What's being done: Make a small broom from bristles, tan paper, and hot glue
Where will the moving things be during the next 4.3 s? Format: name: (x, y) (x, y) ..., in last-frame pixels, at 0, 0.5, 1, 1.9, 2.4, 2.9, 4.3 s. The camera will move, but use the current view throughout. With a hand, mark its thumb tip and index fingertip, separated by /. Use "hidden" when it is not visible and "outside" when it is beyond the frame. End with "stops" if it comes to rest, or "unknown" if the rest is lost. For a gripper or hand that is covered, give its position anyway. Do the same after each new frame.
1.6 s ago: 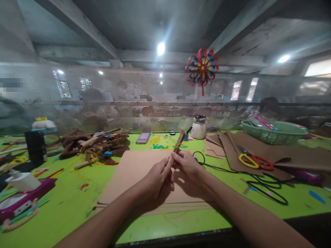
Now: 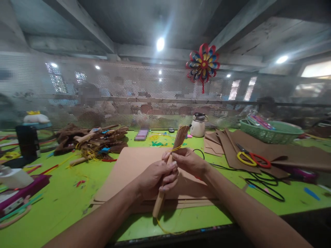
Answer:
small broom with tan paper handle: (170, 167) (148, 156) (150, 156) (149, 154) (149, 157) (145, 158) (143, 160)
left hand: (177, 165)/(171, 175) (156, 147)/(151, 153) (157, 150)/(153, 153) (157, 149)/(152, 151) (155, 150)/(150, 152) (150, 148)/(147, 152) (147, 147)/(145, 155)
right hand: (173, 156)/(166, 160) (194, 126)/(193, 134) (230, 165)/(239, 168) (267, 162)/(263, 165) unknown

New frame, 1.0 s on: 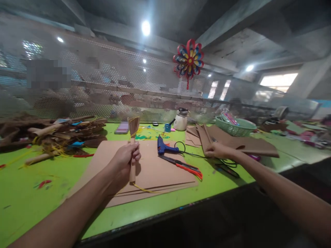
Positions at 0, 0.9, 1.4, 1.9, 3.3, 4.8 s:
small broom with tan paper handle: (133, 150) (131, 148) (132, 152) (128, 153) (124, 155) (91, 137)
scissors with red and yellow handles: (220, 147) (219, 146) hidden hidden hidden (139, 136)
left hand: (141, 144)/(136, 147) (140, 143)/(135, 145) (138, 144)/(133, 146) (133, 142)/(129, 146) (130, 142)/(127, 149) (103, 129)/(105, 129)
right hand: (205, 155)/(212, 157) (231, 151)/(228, 153) unknown

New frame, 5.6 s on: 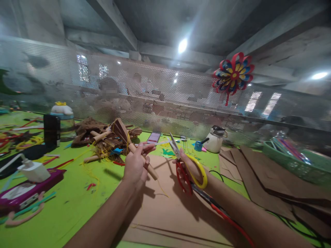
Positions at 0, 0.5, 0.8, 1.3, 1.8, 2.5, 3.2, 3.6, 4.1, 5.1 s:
small broom with tan paper handle: (133, 149) (133, 150) (132, 150) (141, 153) (142, 153) (143, 156) (159, 164) (162, 168) (169, 173) (178, 178)
scissors with red and yellow handles: (185, 164) (185, 165) (189, 150) (223, 163) (225, 165) (227, 169) stops
blue hot glue gun: (194, 172) (194, 172) (194, 172) (194, 172) (194, 172) (194, 172) (194, 172) (194, 172) (194, 172) (200, 155)
translucent glue stick: (159, 143) (159, 146) (158, 146) (165, 154) (168, 154) (165, 157) (178, 160) (190, 158) (186, 192) (178, 195)
left hand: (144, 144)/(147, 144) (143, 145)/(144, 144) (142, 145)/(144, 145) (150, 149)/(152, 149) (152, 151)/(153, 151) (152, 152)/(153, 152) (167, 158)/(170, 158) (175, 164)/(176, 165) (182, 168)/(182, 175) (191, 184)/(192, 184)
right hand: (180, 149)/(174, 162) (176, 151)/(175, 163) (178, 145)/(182, 154) (219, 162)/(217, 158) (183, 153)/(186, 153) unknown

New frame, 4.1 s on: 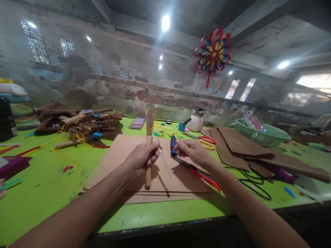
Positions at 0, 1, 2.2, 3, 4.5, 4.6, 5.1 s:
small broom with tan paper handle: (149, 147) (156, 151) (157, 151) (157, 151) (154, 151) (154, 150) (155, 147)
blue hot glue gun: (174, 146) (179, 132) (177, 134) (177, 133) (174, 136) (175, 135) (177, 134)
translucent glue stick: (164, 161) (157, 164) (158, 166) (158, 166) (154, 167) (154, 167) (154, 172)
left hand: (161, 142)/(161, 148) (168, 153)/(171, 155) (171, 154)/(173, 155) (170, 154)/(173, 155) (168, 151)/(166, 157) stops
right hand: (176, 144)/(175, 154) (180, 140)/(178, 136) (176, 142)/(177, 137) (176, 141)/(178, 136) (173, 147)/(176, 141) (173, 146)/(177, 140) (175, 145)/(179, 137)

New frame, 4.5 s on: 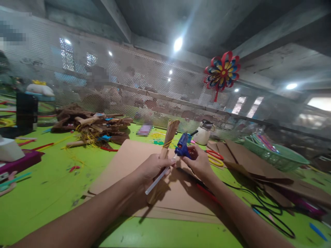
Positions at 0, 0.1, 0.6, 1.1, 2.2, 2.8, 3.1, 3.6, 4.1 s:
translucent glue stick: (161, 176) (162, 176) (161, 182) (159, 186) (158, 182) stops
right hand: (181, 157)/(185, 151) (182, 157)/(186, 151) (184, 155)/(189, 148) (185, 155)/(192, 147) (184, 155)/(189, 147) (185, 155)/(188, 144) stops

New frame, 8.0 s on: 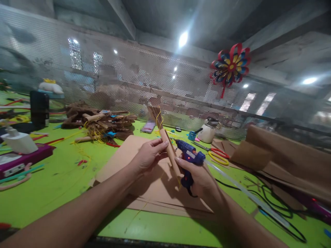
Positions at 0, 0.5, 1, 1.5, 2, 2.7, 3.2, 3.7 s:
small broom with tan paper handle: (166, 142) (162, 143) (156, 141) (162, 138) (164, 138) (161, 138) (161, 134) (165, 133)
blue hot glue gun: (189, 156) (194, 148) (183, 151) stops
translucent glue stick: (242, 191) (224, 194) (187, 176) (189, 186) hidden hidden hidden hidden
left hand: (171, 142)/(171, 143) (166, 142)/(165, 143) (162, 143)/(161, 143) (168, 141)/(167, 141) (170, 142)/(170, 141) (166, 142)/(165, 143) (166, 141)/(166, 142) (173, 145)/(174, 146)
right hand: (177, 158)/(176, 159) (183, 154)/(188, 153) (187, 157)/(188, 155) (172, 153)/(171, 167) (173, 158)/(174, 171) (163, 168)/(163, 172) (165, 166)/(165, 175) (171, 159)/(167, 167)

